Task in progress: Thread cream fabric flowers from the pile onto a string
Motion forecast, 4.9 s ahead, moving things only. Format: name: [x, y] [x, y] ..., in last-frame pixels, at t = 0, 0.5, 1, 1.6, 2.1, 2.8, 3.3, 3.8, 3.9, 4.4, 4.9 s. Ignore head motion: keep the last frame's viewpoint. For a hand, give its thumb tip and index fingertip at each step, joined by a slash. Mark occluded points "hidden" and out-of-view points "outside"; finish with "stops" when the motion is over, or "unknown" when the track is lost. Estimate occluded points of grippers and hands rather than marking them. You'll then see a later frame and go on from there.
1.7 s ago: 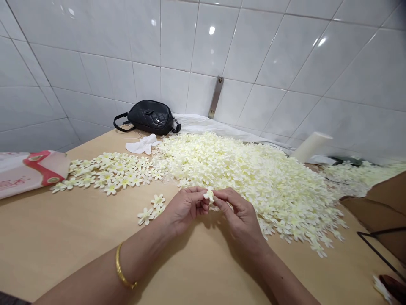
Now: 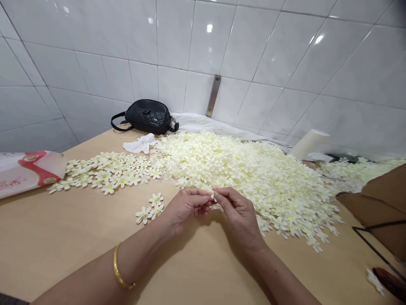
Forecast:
small stack of cream fabric flowers: [213, 196] [209, 199] [212, 200] [213, 197] [212, 198] [209, 196] [206, 193] stops
left hand: [214, 199]/[213, 200] [213, 197]/[206, 200] [214, 203]/[208, 201] [213, 197]/[208, 199] [214, 198]/[205, 200] [208, 193]/[202, 199] [206, 189]/[201, 195] [209, 193]/[204, 195] [210, 193]/[205, 195] [206, 191]/[202, 193] [207, 191]/[202, 195]
right hand: [218, 197]/[212, 196] [216, 198]/[211, 192] [218, 200]/[210, 203] [219, 196]/[216, 205] [217, 198]/[215, 206] [247, 157]/[244, 164] [234, 161]/[229, 163] [211, 193]/[209, 190] [212, 192]/[208, 193] [221, 179]/[220, 181] [231, 146]/[231, 148]

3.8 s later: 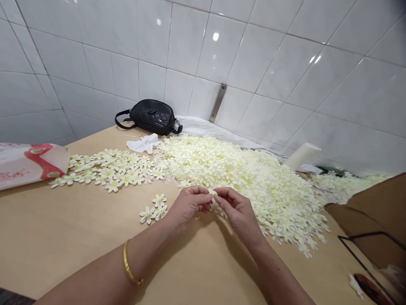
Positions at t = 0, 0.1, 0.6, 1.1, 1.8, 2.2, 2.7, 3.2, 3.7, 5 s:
left hand: [215, 197]/[209, 198] [215, 197]/[210, 198] [211, 194]/[207, 196] [212, 195]/[206, 198] [211, 197]/[208, 198] [215, 198]/[212, 201] [216, 197]/[212, 203] [215, 205]/[209, 206] [217, 201]/[213, 204] [209, 190]/[206, 194]
right hand: [216, 197]/[213, 194] [217, 196]/[213, 196] [226, 184]/[224, 186] [235, 153]/[235, 155] [217, 195]/[213, 195] [220, 202]/[212, 203] [219, 198]/[213, 204] [219, 201]/[215, 203] [219, 201]/[210, 199] [226, 195]/[224, 191]

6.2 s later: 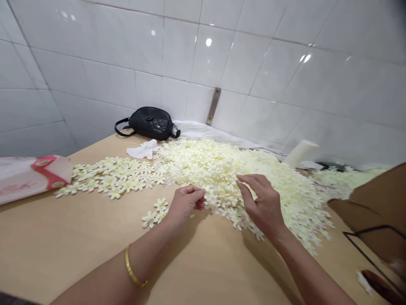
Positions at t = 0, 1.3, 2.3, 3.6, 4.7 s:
small stack of cream fabric flowers: [208, 195] [217, 201] [215, 204] [214, 204] [218, 205]
left hand: [208, 191]/[205, 197] [218, 200]/[215, 206] [217, 207]/[215, 206] [217, 205]/[213, 207] [219, 207]/[215, 209]
right hand: [239, 185]/[234, 179] [220, 203]/[213, 213] [221, 206]/[213, 208] [220, 204]/[216, 209] [222, 205]/[218, 211]

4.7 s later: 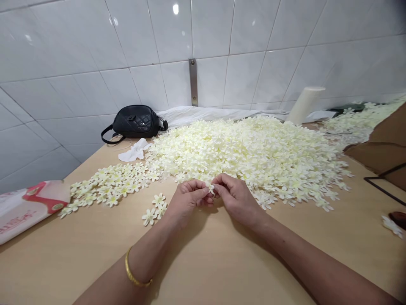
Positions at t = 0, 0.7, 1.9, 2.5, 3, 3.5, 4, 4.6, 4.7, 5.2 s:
small stack of cream fabric flowers: [211, 188] [201, 182] [201, 186] [207, 186] [206, 185] [203, 183] [202, 182] [202, 182] [202, 184] [210, 188]
left hand: [212, 189]/[208, 193] [199, 180]/[195, 183] [205, 184]/[201, 191] [210, 188]/[208, 189] [207, 189]/[204, 189] [201, 186]/[196, 185] [201, 184]/[195, 186] [202, 183]/[196, 187] [202, 184]/[197, 187] [212, 192]/[207, 193]
right hand: [216, 187]/[213, 194] [229, 162]/[229, 167] [209, 190]/[202, 187] [214, 187]/[207, 194] [209, 188]/[203, 197] [215, 176]/[214, 185] [245, 133]/[238, 130] [238, 141]/[234, 133] [235, 151]/[229, 145] [216, 189]/[212, 200]

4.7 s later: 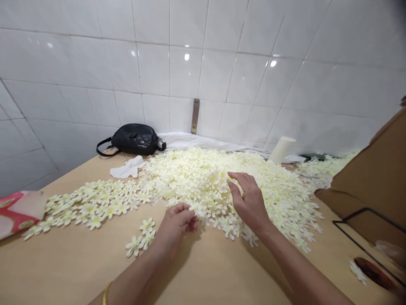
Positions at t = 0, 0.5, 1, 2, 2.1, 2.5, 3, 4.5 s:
small stack of cream fabric flowers: [197, 211] [204, 217] [204, 215] [205, 219] [205, 219] [207, 222] [203, 215] [202, 211]
left hand: [198, 211]/[192, 213] [206, 221]/[201, 221] [206, 216]/[203, 219] [207, 223]/[207, 227] [207, 224]/[208, 228] [208, 225]/[208, 230] [202, 217]/[201, 222] [202, 212]/[201, 216]
right hand: [230, 183]/[225, 176] [210, 218]/[205, 229] [212, 218]/[211, 231] [211, 220]/[202, 224] [212, 221]/[203, 226] [211, 219]/[208, 229] [220, 206]/[218, 212] [206, 209]/[207, 219]

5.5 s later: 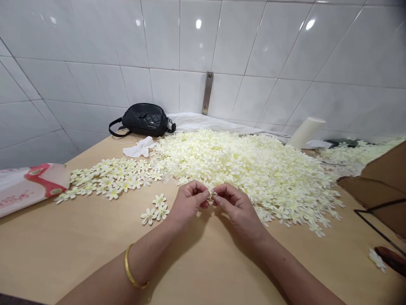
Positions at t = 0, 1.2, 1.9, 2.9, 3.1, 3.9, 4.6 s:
small stack of cream fabric flowers: [211, 194] [202, 193] [210, 134] hidden hidden hidden hidden
left hand: [214, 193]/[208, 196] [205, 185]/[202, 194] [211, 132]/[207, 137] [244, 147]/[237, 139] [252, 176]/[247, 164] [143, 174]/[145, 175] [158, 177]/[160, 177]
right hand: [216, 196]/[212, 197] [209, 206]/[207, 213] [207, 213]/[202, 216] [205, 218]/[202, 209] [208, 215]/[201, 213] [202, 212]/[199, 215] [203, 210]/[201, 217]

